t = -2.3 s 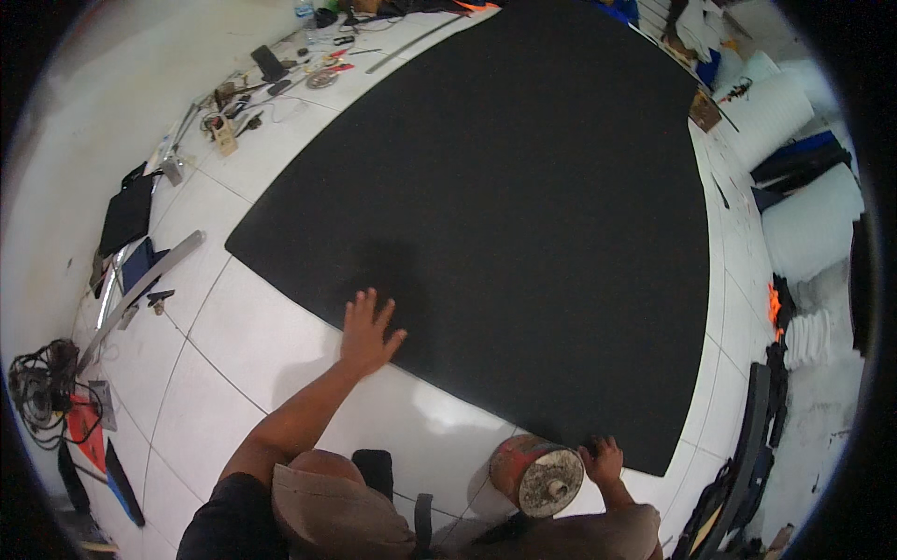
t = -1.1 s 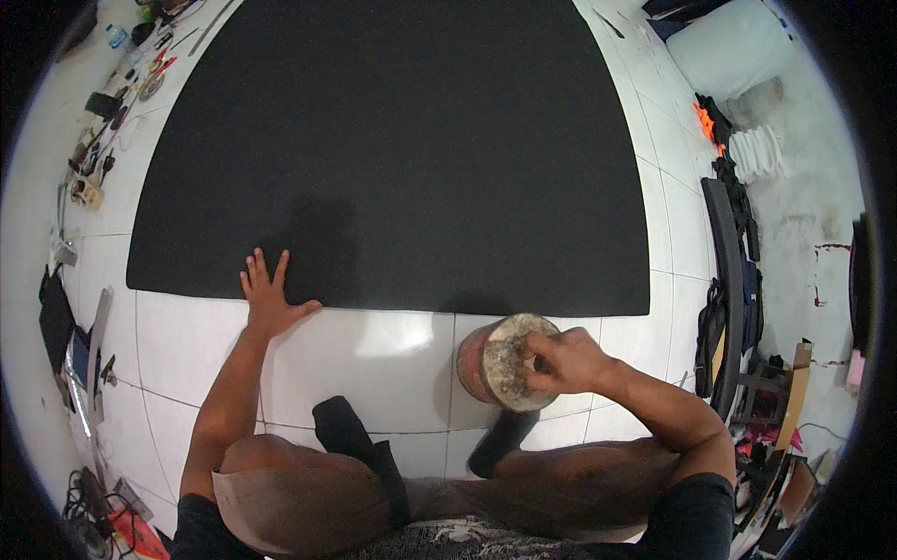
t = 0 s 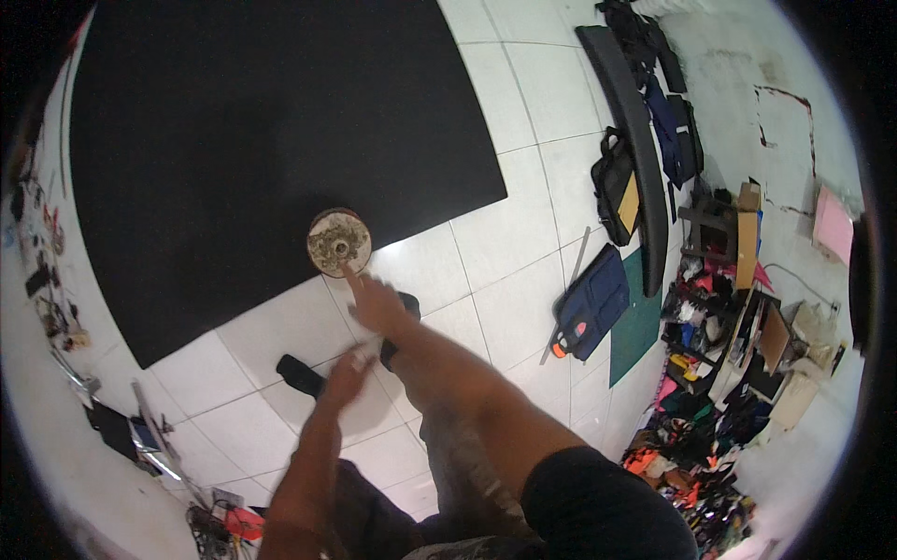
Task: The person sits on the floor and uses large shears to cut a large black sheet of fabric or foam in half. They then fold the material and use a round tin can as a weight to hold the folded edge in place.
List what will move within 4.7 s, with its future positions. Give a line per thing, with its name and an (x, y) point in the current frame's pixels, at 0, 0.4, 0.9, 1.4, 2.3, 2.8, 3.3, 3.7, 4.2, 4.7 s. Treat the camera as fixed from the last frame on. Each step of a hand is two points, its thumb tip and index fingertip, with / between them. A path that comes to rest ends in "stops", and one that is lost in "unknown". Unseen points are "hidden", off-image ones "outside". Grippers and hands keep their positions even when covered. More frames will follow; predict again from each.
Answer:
left hand: (368, 361)/(353, 346) (268, 454)/(261, 450) (307, 333)/(286, 318) (434, 213)/(415, 234) outside outside outside outside outside outside
right hand: (349, 311)/(346, 272) (479, 423)/(483, 411) (534, 458)/(528, 455) (658, 329)/(647, 333) (699, 73)/(698, 80) outside unknown

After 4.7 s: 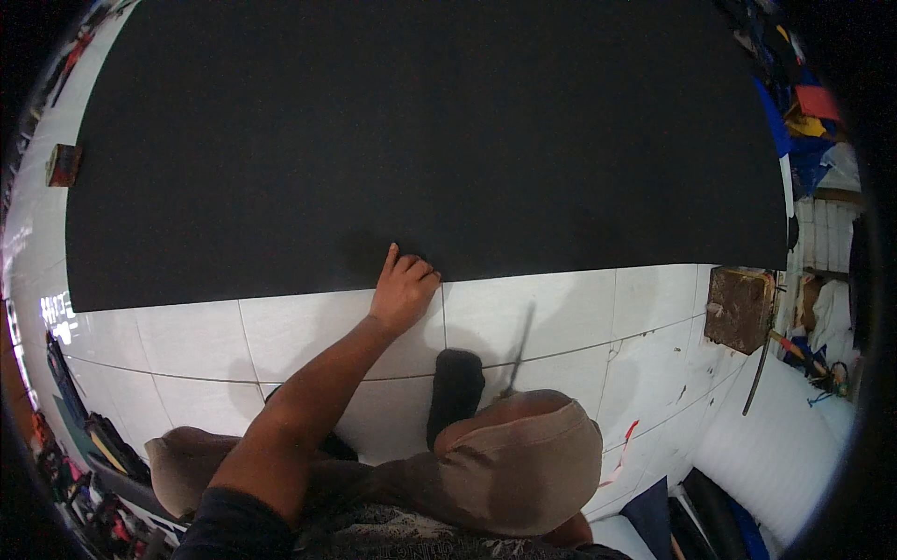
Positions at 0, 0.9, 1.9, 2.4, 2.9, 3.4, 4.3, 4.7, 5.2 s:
large black-handled shears: (517, 364) (449, 333) (447, 323) (446, 297) (444, 270) (443, 245) (444, 195) (441, 164) (438, 131)
left hand: (431, 286)/(434, 277) (430, 283)/(432, 277) (429, 285)/(431, 281) (426, 286)/(427, 282) (424, 287)/(424, 282) (420, 297)/(426, 275) (421, 324)/(425, 280) (421, 327)/(425, 283) (424, 337)/(426, 292)
right hand: (481, 397)/(489, 399) (439, 362)/(440, 364) (437, 353)/(440, 362) (438, 329)/(443, 344) (432, 298)/(440, 316) (431, 274)/(438, 296) (428, 220)/(438, 247) (430, 186)/(437, 217) (425, 157)/(434, 184)

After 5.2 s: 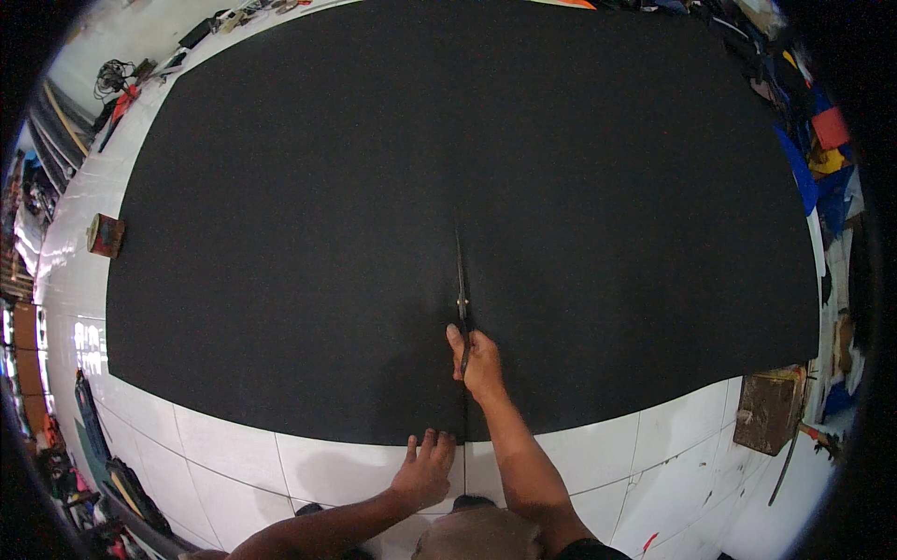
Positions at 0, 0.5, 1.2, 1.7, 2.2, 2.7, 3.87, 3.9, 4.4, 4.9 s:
large black-handled shears: (462, 302) (460, 269) (458, 215) (455, 178) (449, 179) (454, 183) (448, 132) (447, 131) (443, 106) (441, 89)
left hand: (445, 480)/(450, 442) (446, 486)/(450, 447) (445, 486)/(448, 445) (443, 486)/(447, 446) (402, 248)/(393, 232) (404, 246)/(389, 230) (402, 275)/(384, 258) stops
right hand: (450, 328)/(459, 351) (446, 290)/(457, 317) (443, 229)/(454, 256) (442, 190)/(450, 220) (437, 190)/(445, 217) (445, 198)/(453, 228) (437, 151)/(447, 174) (436, 147)/(446, 170) (432, 118)/(441, 140) (429, 98)/(441, 118)

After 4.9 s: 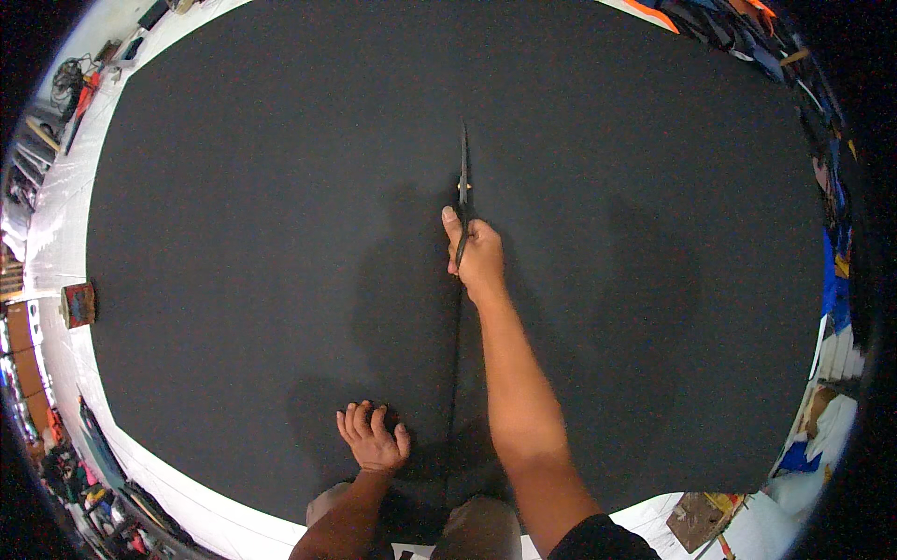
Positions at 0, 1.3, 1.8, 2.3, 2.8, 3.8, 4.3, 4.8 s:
large black-handled shears: (464, 189) outside outside outside outside outside outside (536, 341)
left hand: (398, 425)/(381, 408) (399, 151)/(381, 129) (396, 163)/(378, 141) (396, 167)/(379, 146) (397, 174)/(381, 153) (397, 187)/(378, 163) (398, 184)/(381, 162) (394, 164)/(376, 143)
right hand: (444, 207)/(458, 241) (445, 161)/(455, 194) (444, 112)/(453, 146) (449, 69)/(459, 98) (453, 43)/(463, 67) outside/(459, 17) (482, 73)/(489, 87) (505, 406)/(551, 392)

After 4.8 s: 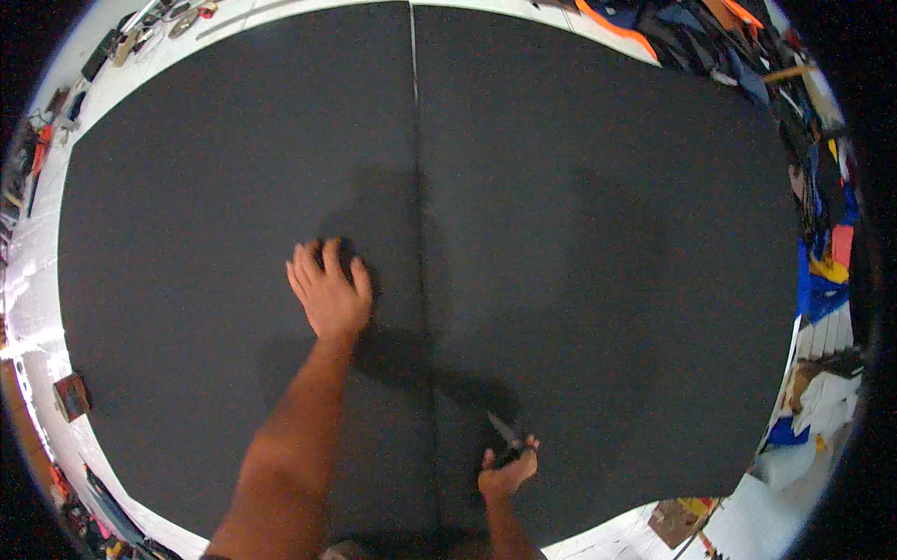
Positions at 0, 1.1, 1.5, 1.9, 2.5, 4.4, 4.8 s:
large black-handled shears: (510, 440) hidden hidden outside stops
large black foam sheet: (603, 273) (603, 273) (633, 517) (602, 486) (645, 475) hidden hidden
left hand: (356, 261)/(334, 238) outside/(328, 554) outside outside outside outside unknown
right hand: (488, 453)/(529, 439) outside/(502, 559) outside/(440, 559) (441, 551)/(466, 541) outside/(562, 541) unknown

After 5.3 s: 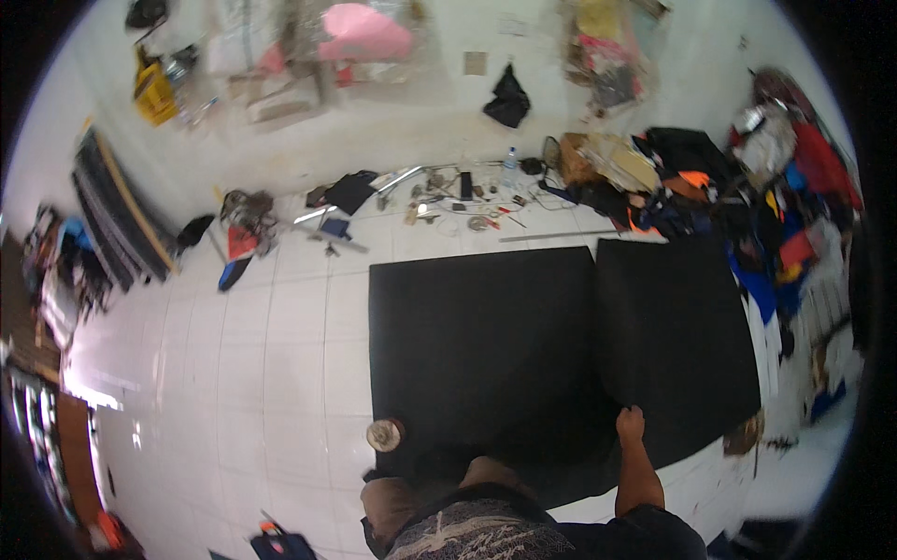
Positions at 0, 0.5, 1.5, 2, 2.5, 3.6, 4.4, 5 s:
round red tin can: (385, 434) (385, 434) (385, 434) (385, 434) (385, 434) (385, 434) (383, 437) (350, 435)
large black foam sheet: (673, 350) (599, 342) (494, 420) (490, 426) (488, 415) (469, 381) (490, 379) (467, 397)
left hand: (353, 539)/(357, 540) (234, 352)/(235, 355) (433, 462)/(429, 469) (430, 395)/(442, 398) (416, 388)/(415, 386) (387, 297)/(381, 280) (399, 355)/(395, 358) (397, 354)/(392, 356)
right hand: (622, 407)/(629, 406) (527, 449)/(539, 448) (433, 512)/(441, 514) (436, 524)/(443, 525) (436, 531)/(441, 532) (409, 511)/(417, 510) (375, 441)/(387, 445) (343, 440)/(353, 440)

